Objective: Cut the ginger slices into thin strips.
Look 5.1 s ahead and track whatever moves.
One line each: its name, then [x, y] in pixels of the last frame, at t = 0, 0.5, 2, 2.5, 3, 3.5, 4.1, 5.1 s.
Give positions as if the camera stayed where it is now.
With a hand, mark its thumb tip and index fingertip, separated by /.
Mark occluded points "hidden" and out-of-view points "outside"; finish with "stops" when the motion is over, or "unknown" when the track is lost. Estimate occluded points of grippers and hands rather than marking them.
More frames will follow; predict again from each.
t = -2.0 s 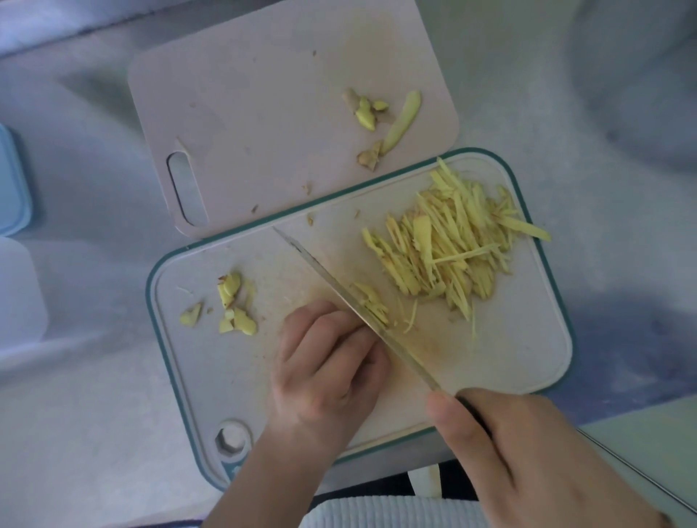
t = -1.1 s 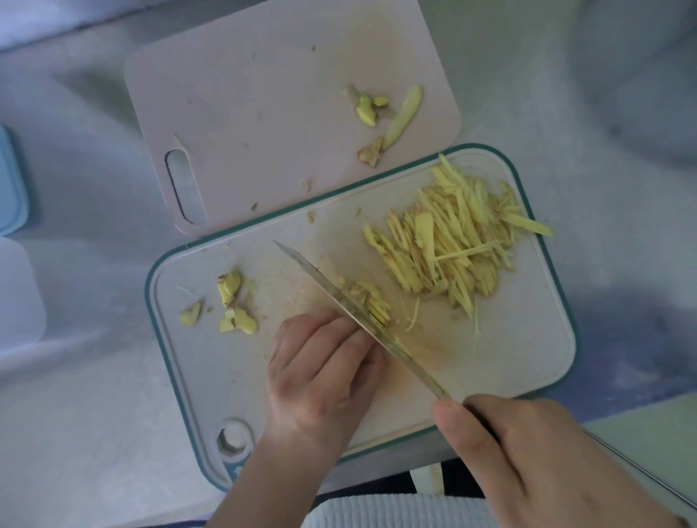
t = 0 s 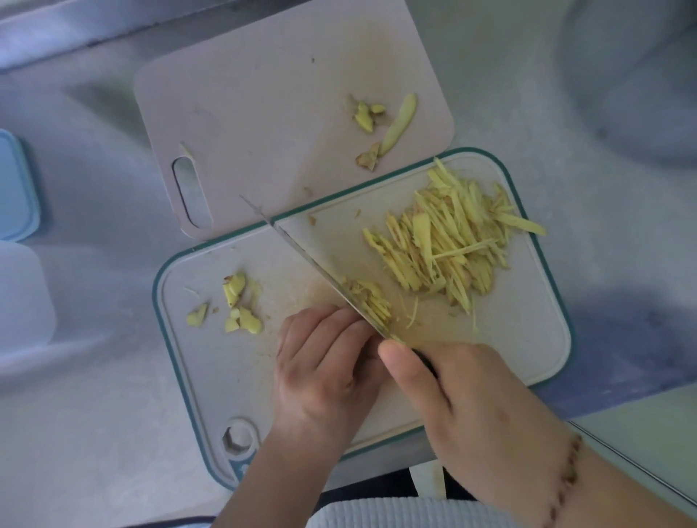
cleaver with black handle: [338, 285] [369, 326] [393, 315] [398, 341] [409, 372] [412, 359] [426, 347] [436, 342]
small ginger slices: [240, 306] [240, 306] [240, 306] [231, 298] [278, 341] [313, 340] [311, 348] [358, 379]
left hand: [366, 318]/[362, 332] [359, 318]/[356, 340] [218, 305]/[212, 285] [192, 281]/[207, 265] [286, 340]/[291, 333] [261, 349]/[253, 338] [303, 333]/[308, 329] [341, 329]/[355, 316]
right hand: [389, 349]/[419, 407] [440, 426]/[423, 430] [441, 349]/[499, 411] [459, 381]/[542, 488] [472, 407]/[564, 501] [481, 396]/[566, 488] [493, 385]/[570, 474] [494, 375]/[578, 470]

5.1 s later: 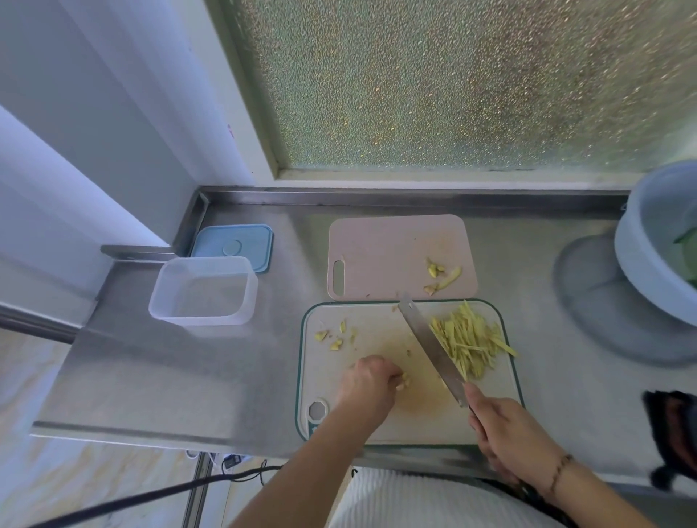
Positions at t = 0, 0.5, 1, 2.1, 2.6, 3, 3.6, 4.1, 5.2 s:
cleaver with black handle: [442, 363] [442, 364] [446, 364] [451, 364] [449, 361] [453, 357] [452, 352] [454, 350] [429, 378]
small ginger slices: [401, 382] [401, 381] [401, 380] [398, 375] [396, 365] [405, 372] [397, 371] [399, 371] [406, 366]
left hand: [393, 368]/[400, 367] [331, 356]/[332, 353] [388, 369]/[398, 368] [390, 374]/[390, 372] [384, 355]/[388, 344] [404, 392]/[406, 364] [390, 376]/[387, 365] [393, 383]/[387, 384] [400, 369]/[398, 366]
right hand: [463, 382]/[490, 434] [464, 383]/[490, 437] [468, 385]/[493, 440] [471, 384]/[495, 432] [471, 378]/[491, 429] [474, 376]/[496, 426] [472, 371]/[497, 422] [474, 369]/[497, 421] [448, 397]/[469, 444]

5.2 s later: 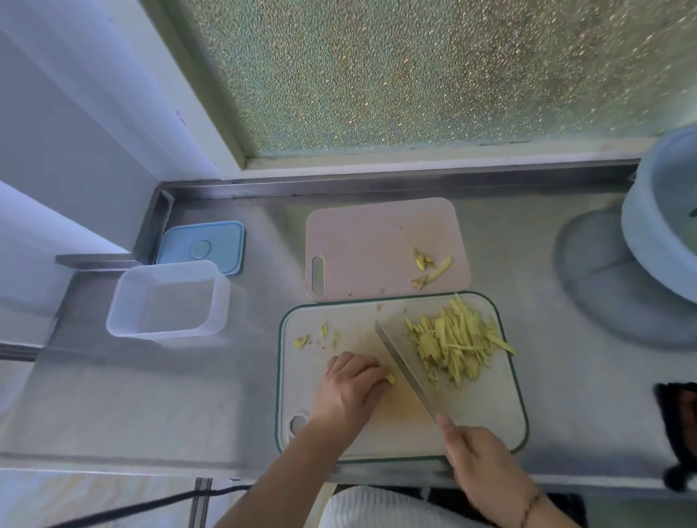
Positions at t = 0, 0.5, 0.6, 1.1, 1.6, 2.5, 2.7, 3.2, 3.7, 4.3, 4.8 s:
cleaver with black handle: [416, 390] [407, 411] [405, 397] [384, 358] [383, 356] [386, 365] [377, 356] [387, 365] [380, 359] [383, 367] [374, 362]
small ginger slices: [389, 379] hidden hidden hidden hidden [390, 362] stops
left hand: [387, 375]/[385, 372] [385, 377]/[388, 374] [384, 377]/[386, 373] [384, 377]/[386, 372] [382, 378]/[385, 371] [380, 371]/[379, 378] [382, 371]/[379, 380] [378, 378]/[377, 380] [378, 373]/[374, 382] [370, 376]/[372, 384] [368, 371]/[366, 393]
right hand: [437, 412]/[461, 461] [369, 416]/[371, 435] [418, 425]/[421, 465] [416, 396]/[426, 439] [411, 384]/[423, 434] [415, 401]/[404, 433] [396, 382]/[413, 432] [415, 402]/[400, 424] [403, 388]/[415, 438] [402, 399]/[408, 445] [395, 399]/[411, 449]

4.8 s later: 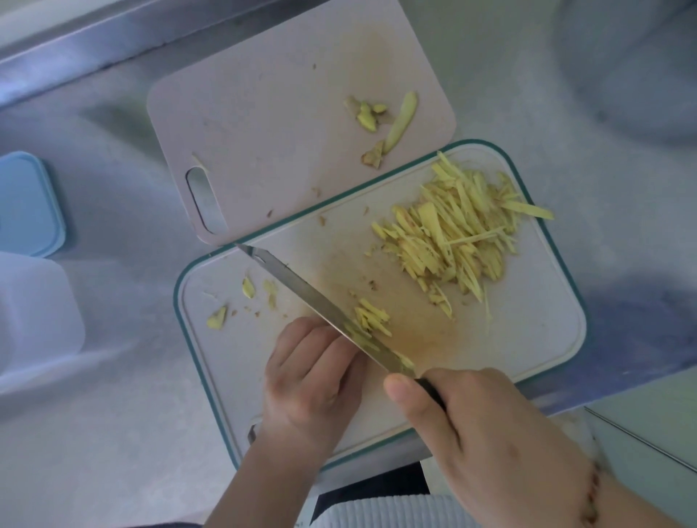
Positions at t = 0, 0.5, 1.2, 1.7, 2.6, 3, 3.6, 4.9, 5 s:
cleaver with black handle: [340, 322] [329, 280] [389, 299] [450, 297] [387, 308] [270, 355] [386, 303] [358, 341] [354, 341]
left hand: [338, 324]/[346, 356] [330, 337]/[348, 336] [304, 323]/[304, 329] [366, 296]/[366, 288] [218, 317]/[217, 293] [270, 344]/[262, 295] [427, 453]/[381, 335] [480, 292]/[472, 288] [475, 277]/[457, 285]
right hand: [401, 398]/[446, 435] [385, 334]/[434, 395] [443, 342]/[484, 406] [513, 346]/[548, 431] [439, 350]/[465, 419] [263, 396]/[297, 431] [444, 371]/[470, 376] [487, 359]/[532, 343] [493, 369]/[541, 353]

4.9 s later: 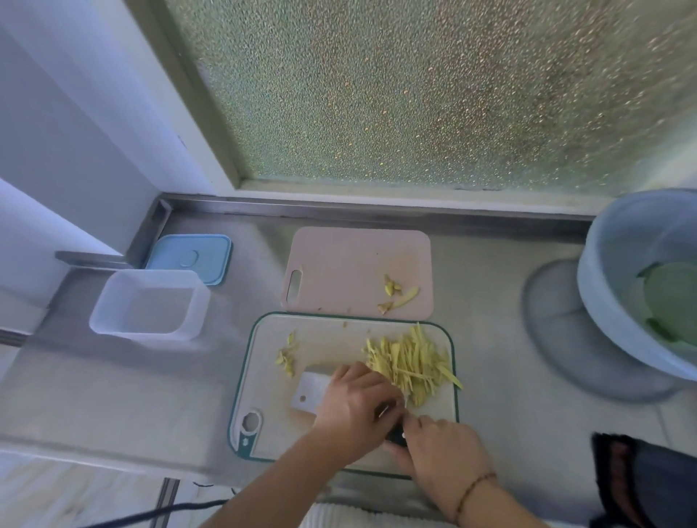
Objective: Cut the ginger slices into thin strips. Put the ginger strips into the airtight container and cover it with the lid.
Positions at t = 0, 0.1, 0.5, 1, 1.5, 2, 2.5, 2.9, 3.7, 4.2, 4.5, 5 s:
cleaver with black handle: [329, 400] [327, 398] [375, 382] [427, 364] [431, 326] [350, 253] [350, 259] stops
white cutting board with green rim: [348, 392] [348, 392] [348, 392] [348, 392] [348, 392] [348, 392] [348, 392] [342, 389] [343, 437] stops
left hand: [399, 404]/[396, 400] [399, 394]/[390, 395] [318, 334]/[331, 313] [381, 401]/[375, 357] [374, 398]/[377, 388] [251, 317]/[249, 303] [223, 370]/[230, 350] [244, 421]/[246, 367] [268, 471]/[257, 414] [360, 442]/[365, 435] [376, 424]/[376, 441] [377, 413]/[376, 430]
right hand: [386, 440]/[418, 450] [386, 445]/[420, 457] [401, 414]/[424, 454] [448, 381]/[439, 432] [454, 352]/[448, 396] [367, 270]/[384, 268] [410, 301]/[413, 300] [448, 415]/[455, 423] [462, 424]/[463, 424] [402, 439]/[399, 445] [386, 435]/[383, 446] [407, 422]/[400, 440]

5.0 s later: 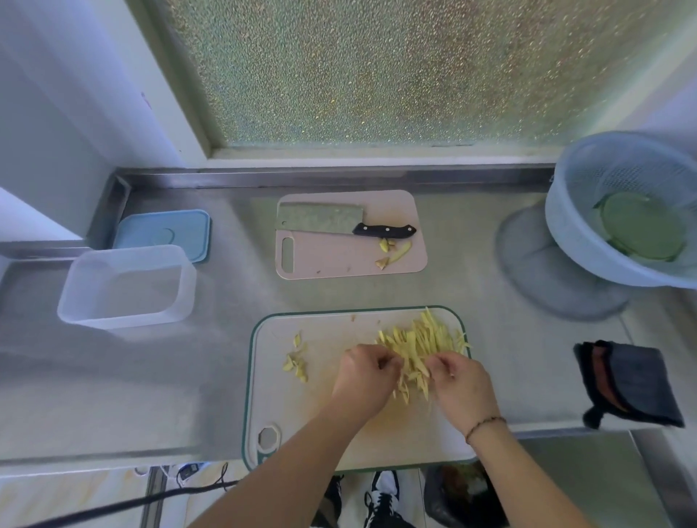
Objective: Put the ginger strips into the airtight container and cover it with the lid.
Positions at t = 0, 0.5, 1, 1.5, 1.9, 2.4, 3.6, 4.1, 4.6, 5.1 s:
clear plastic container: [129, 287] [129, 287] [128, 287] [263, 424] [365, 504] outside [394, 514] [395, 509] [392, 507] [397, 509]
pile of ginger strips: [420, 348] [420, 348] [420, 348] [420, 348] [420, 348] [420, 348] [401, 385] [396, 388] [386, 411] [384, 397]
left hand: [396, 356]/[399, 371] [176, 311]/[189, 319] [104, 346]/[109, 353] [143, 401]/[171, 392] [313, 527]/[299, 459] outside/[348, 510] [337, 515]/[345, 481] [339, 510]/[332, 467] [336, 506]/[331, 471] [345, 513]/[335, 459]
right hand: [427, 358]/[423, 375] [418, 317]/[407, 312] [167, 292]/[189, 289] [338, 438]/[327, 397] [425, 522]/[418, 475] [444, 322]/[427, 306] [380, 440]/[364, 427] [433, 333]/[416, 323] [395, 397]/[378, 382] [392, 403]/[373, 368]

